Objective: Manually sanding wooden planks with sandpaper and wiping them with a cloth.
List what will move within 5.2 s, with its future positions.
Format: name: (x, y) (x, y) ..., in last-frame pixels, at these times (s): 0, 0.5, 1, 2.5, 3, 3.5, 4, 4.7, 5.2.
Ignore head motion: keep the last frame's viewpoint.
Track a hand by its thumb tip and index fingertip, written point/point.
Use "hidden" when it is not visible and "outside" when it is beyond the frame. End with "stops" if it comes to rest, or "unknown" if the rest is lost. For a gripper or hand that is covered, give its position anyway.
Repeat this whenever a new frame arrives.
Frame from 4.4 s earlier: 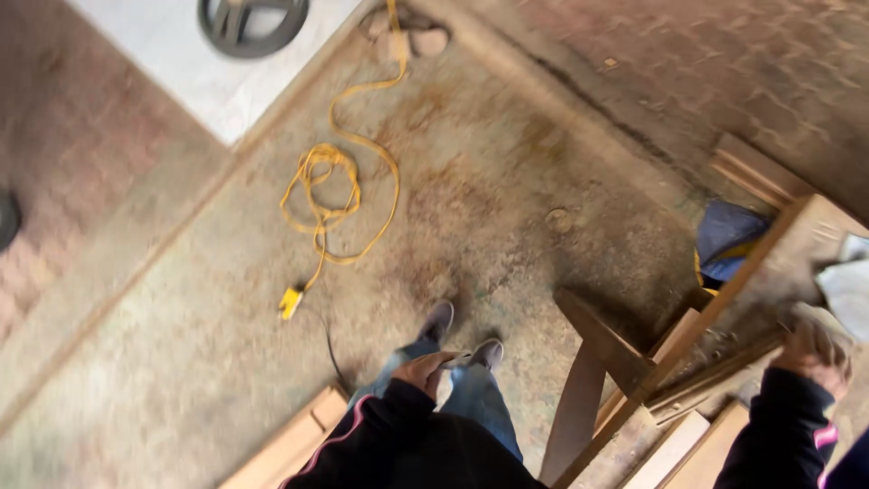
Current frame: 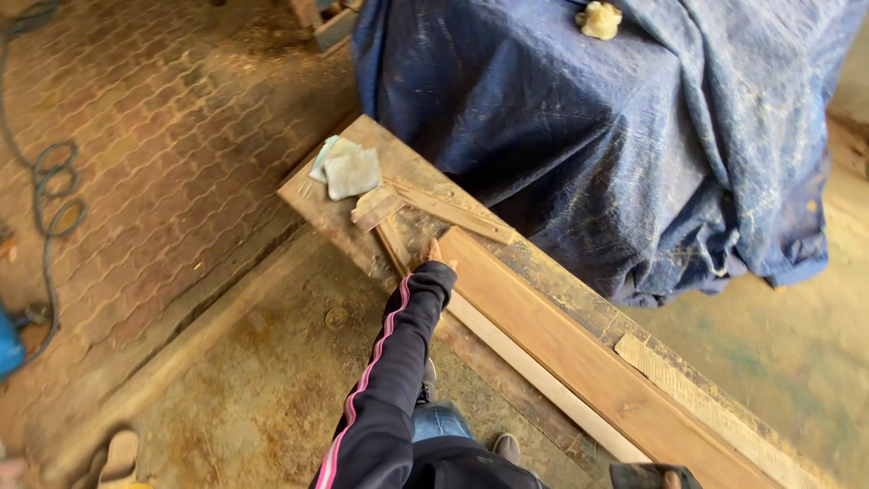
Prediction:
long wide wooden plank: (611, 387) (573, 368) (580, 423) (572, 388) (580, 396) (584, 397) (586, 402) stops
folded blue-grey sandpaper: hidden (612, 487) outside (405, 300) (410, 299) (447, 327) (430, 338) (529, 379) (541, 362)
left hand: (457, 263)/(430, 238) (491, 346)/(493, 319) (386, 283)/(388, 277) (377, 325)/(377, 324) (376, 328)/(375, 328) (373, 324)/(376, 323) stops

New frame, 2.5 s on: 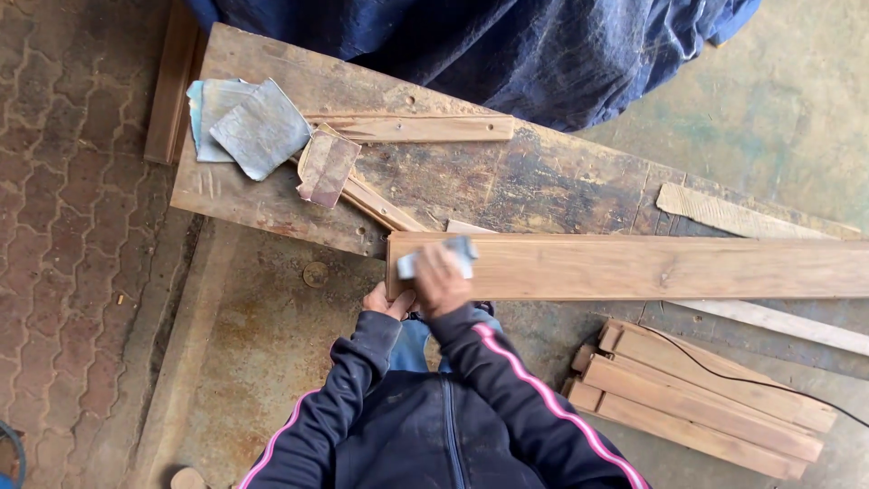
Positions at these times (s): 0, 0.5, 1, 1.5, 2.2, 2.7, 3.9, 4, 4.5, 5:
long wide wooden plank: (652, 268) (656, 268) (667, 271) (668, 274) (668, 274) (672, 273) (644, 271) (645, 271) (651, 265) (697, 273)
folded blue-grey sandpaper: (439, 258) (440, 252) (503, 268) (496, 292) (610, 280) (616, 257) (539, 255) (451, 254) (437, 289) (638, 292)
left hand: (411, 292)/(407, 289) (409, 294)/(405, 292) (408, 295)/(408, 290) (410, 295)/(408, 290) (408, 296)/(406, 293) (406, 295)/(405, 291) (411, 293)/(410, 290) (410, 294)/(409, 291) (376, 275)/(392, 277) (419, 284)/(402, 267)
right hand: (452, 274)/(444, 253) (439, 273)/(431, 255) (498, 289)/(496, 269) (511, 299)/(510, 288) (593, 285)/(595, 275) (596, 260)/(599, 251) (510, 261)/(506, 245) (452, 275)/(446, 257) (441, 315)/(433, 295) (617, 299)/(622, 285)

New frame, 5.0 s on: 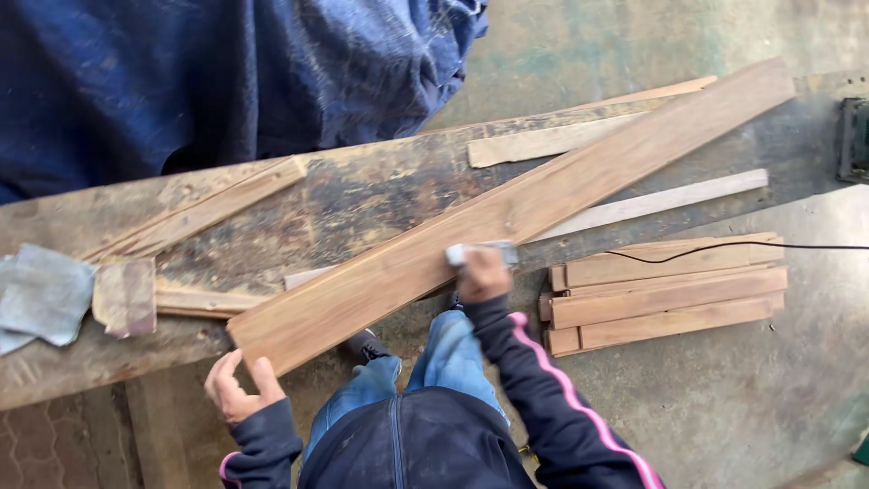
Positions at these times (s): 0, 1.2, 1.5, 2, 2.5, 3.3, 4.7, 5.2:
long wide wooden plank: (523, 211) (535, 205) (539, 205) (540, 205) (538, 203) (531, 210) (594, 180) (597, 178)
folded blue-grey sandpaper: (482, 254) (566, 178) (653, 127) (674, 134) (663, 160) (613, 172) (742, 79) (735, 83)
left hand: (271, 357)/(248, 350) (447, 234)/(417, 220) (447, 233)/(420, 219) (446, 234)/(419, 221) (439, 238)/(412, 225) (443, 239)/(416, 225) (550, 185)/(519, 171) (550, 185)/(519, 172)
right hand: (469, 270)/(465, 255) (565, 196)/(560, 181) (627, 147)/(625, 134) (658, 150)/(655, 135) (646, 173)/(642, 161) (605, 188)/(603, 177) (737, 93)/(731, 82) (735, 94)/(728, 86)

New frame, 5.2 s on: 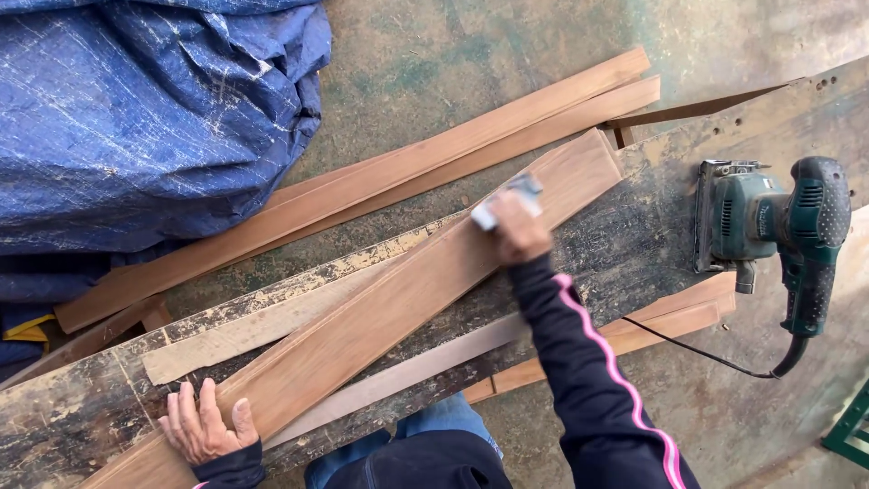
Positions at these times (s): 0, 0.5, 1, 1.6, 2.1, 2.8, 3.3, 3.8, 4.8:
long wide wooden plank: (353, 337) (358, 333) (354, 334) (351, 338) (357, 333) (354, 336) (325, 358) (283, 389) (199, 464)
folded blue-grey sandpaper: (506, 201) (496, 253) (498, 262) (530, 255) (525, 240) (573, 157) (544, 192) (482, 274) outside
left hand: (247, 398)/(210, 382) (248, 395)/(212, 381) (248, 398)/(212, 386) (250, 398)/(214, 386) (250, 396)/(212, 381) (249, 396)/(209, 381) (247, 397)/(208, 383) (247, 402)/(206, 387) outside/(280, 470)
right hand: (508, 216)/(498, 205) (499, 266)/(485, 254) (503, 269)/(491, 259) (529, 264)/(520, 254) (520, 252)/(514, 242) (554, 175)/(548, 167) (524, 213)/(514, 198) (481, 283)/(470, 272) outside

